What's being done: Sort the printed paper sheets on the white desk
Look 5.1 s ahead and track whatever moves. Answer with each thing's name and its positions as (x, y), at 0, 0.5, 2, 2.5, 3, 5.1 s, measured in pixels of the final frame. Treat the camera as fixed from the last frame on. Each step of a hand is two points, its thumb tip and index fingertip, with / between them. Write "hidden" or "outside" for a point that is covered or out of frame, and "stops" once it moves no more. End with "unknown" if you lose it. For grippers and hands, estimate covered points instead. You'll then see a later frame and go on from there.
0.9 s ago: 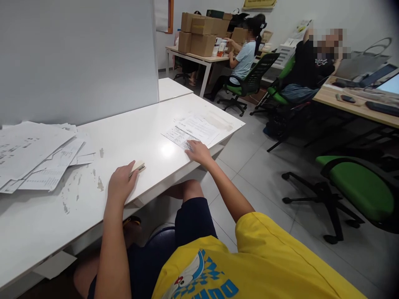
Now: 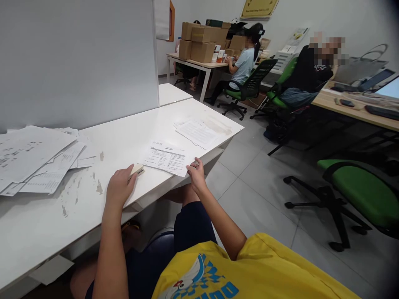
cream stapler: (137, 170) (137, 172) (128, 178) (128, 178) (138, 174) hidden
printed form with dark header bar: (166, 159) (170, 163) (178, 152) (181, 164) (170, 172) (126, 177)
left hand: (136, 174)/(133, 165) (136, 174)/(134, 166) (159, 164)/(154, 150) (158, 169)/(154, 155) (138, 173)/(137, 166) unknown
right hand: (187, 165)/(195, 158) (186, 162)/(185, 159) (196, 151)/(194, 149) (200, 164)/(197, 165) (188, 169)/(187, 169) (169, 168)/(162, 165)

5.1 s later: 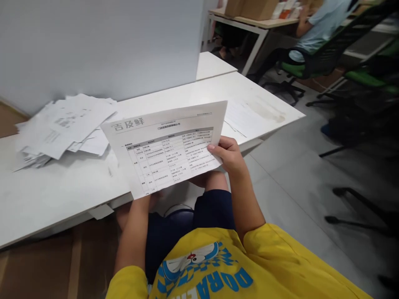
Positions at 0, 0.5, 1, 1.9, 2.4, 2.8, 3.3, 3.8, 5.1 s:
printed form with dark header bar: (167, 148) (122, 125) (95, 112) stops
text sheet with torn edge: (240, 121) (240, 121) (240, 121) (235, 131) (224, 141) (213, 154) (203, 170) (200, 178) (205, 159)

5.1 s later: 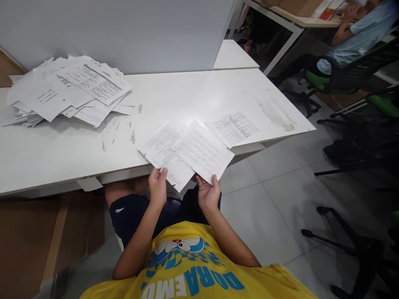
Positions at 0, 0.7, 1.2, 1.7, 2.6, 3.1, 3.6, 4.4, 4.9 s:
text sheet with torn edge: (203, 151) (203, 153) (181, 161) (171, 167) (175, 165) (185, 168) (185, 172) (193, 163) (209, 148)
text sheet with torn edge: (165, 154) (148, 158) (137, 157) (136, 163) (139, 165) hidden hidden hidden hidden
left hand: (167, 168)/(164, 160) (145, 171)/(150, 168) (153, 172)/(156, 171) (167, 181)/(163, 181) (153, 179)/(149, 168) (147, 183)/(152, 170) (168, 166)/(157, 152) (174, 154)/(166, 138) (172, 142)/(171, 125)
right hand: (215, 174)/(213, 167) (216, 174)/(217, 165) (200, 175)/(197, 167) (196, 174)/(188, 170) (196, 180)/(198, 164) (208, 168)/(207, 159) (212, 164)/(212, 157) (223, 160)/(215, 153) (233, 149)/(228, 143)

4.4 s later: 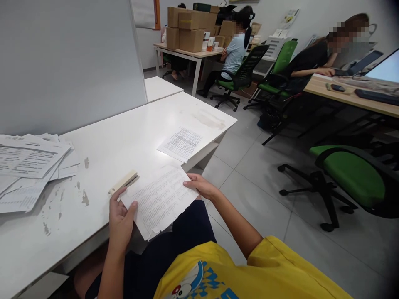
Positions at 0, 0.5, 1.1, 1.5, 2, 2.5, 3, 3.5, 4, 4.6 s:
cream stapler: (125, 183) (128, 181) (134, 180) (135, 180) (135, 181) (134, 179) (135, 179) (137, 179) (133, 181) (128, 183)
printed form with dark header bar: (30, 157) (30, 157) (30, 157) (30, 157) (30, 157) (30, 157) (30, 157) (30, 157) (30, 157) (37, 164)
text sheet with torn edge: (160, 199) (170, 176) (169, 177) (169, 177) (166, 180) (163, 180) (163, 180) (163, 179) (153, 152) (109, 155)
left hand: (137, 200)/(124, 188) (131, 189)/(124, 175) (133, 182)/(134, 171) (133, 181)/(135, 171) (133, 181)/(135, 171) (132, 181)/(134, 171) (133, 182)/(137, 173) (134, 182)/(138, 172) (134, 188)/(135, 175) (31, 188)/(25, 172)
right hand: (183, 184)/(176, 179) (189, 169)/(185, 164) (188, 169)/(186, 165) (187, 171)/(185, 166) (184, 171)/(182, 168) (182, 170)/(180, 166) (181, 170)/(179, 167) (182, 168)/(179, 164) (184, 147)/(185, 148) (144, 161)/(146, 155)

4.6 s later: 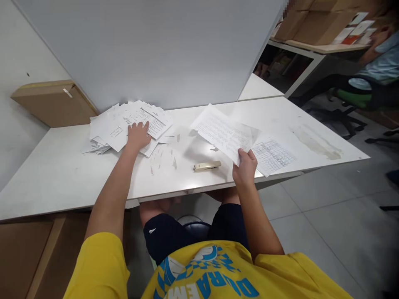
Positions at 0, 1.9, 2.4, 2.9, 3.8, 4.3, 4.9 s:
printed form with dark header bar: (150, 120) (140, 163) (222, 103) (280, 148) (303, 165) (304, 163) (298, 156)
text sheet with torn edge: (223, 133) hidden (156, 106) stops
left hand: (149, 134)/(148, 123) (157, 197)/(152, 167) (239, 158)/(254, 138) (269, 157)/(273, 151) (273, 155)/(266, 139) (269, 149)/(268, 146) (263, 144)/(260, 148)

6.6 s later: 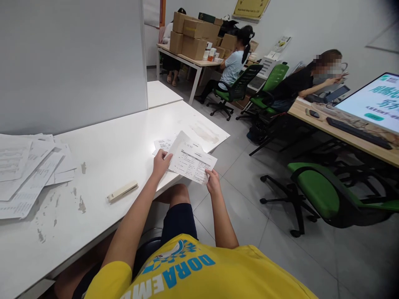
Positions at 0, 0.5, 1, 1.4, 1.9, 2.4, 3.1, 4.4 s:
printed form with dark header bar: (193, 161) (192, 161) (192, 161) (193, 162) (194, 163) (196, 163) (193, 162) (169, 175)
left hand: (170, 154)/(166, 158) (168, 152)/(165, 157) (167, 152)/(164, 158) (166, 151)/(163, 158) (166, 151)/(163, 158) (166, 151)/(163, 158) (171, 155)/(167, 158) (186, 198)/(191, 191)
right hand: (205, 169)/(205, 166) (205, 169)/(206, 166) (206, 170)/(207, 166) (206, 170)/(207, 166) (206, 171)/(207, 167) (206, 170)/(207, 167) (204, 170)/(204, 168) (182, 178)/(181, 172)

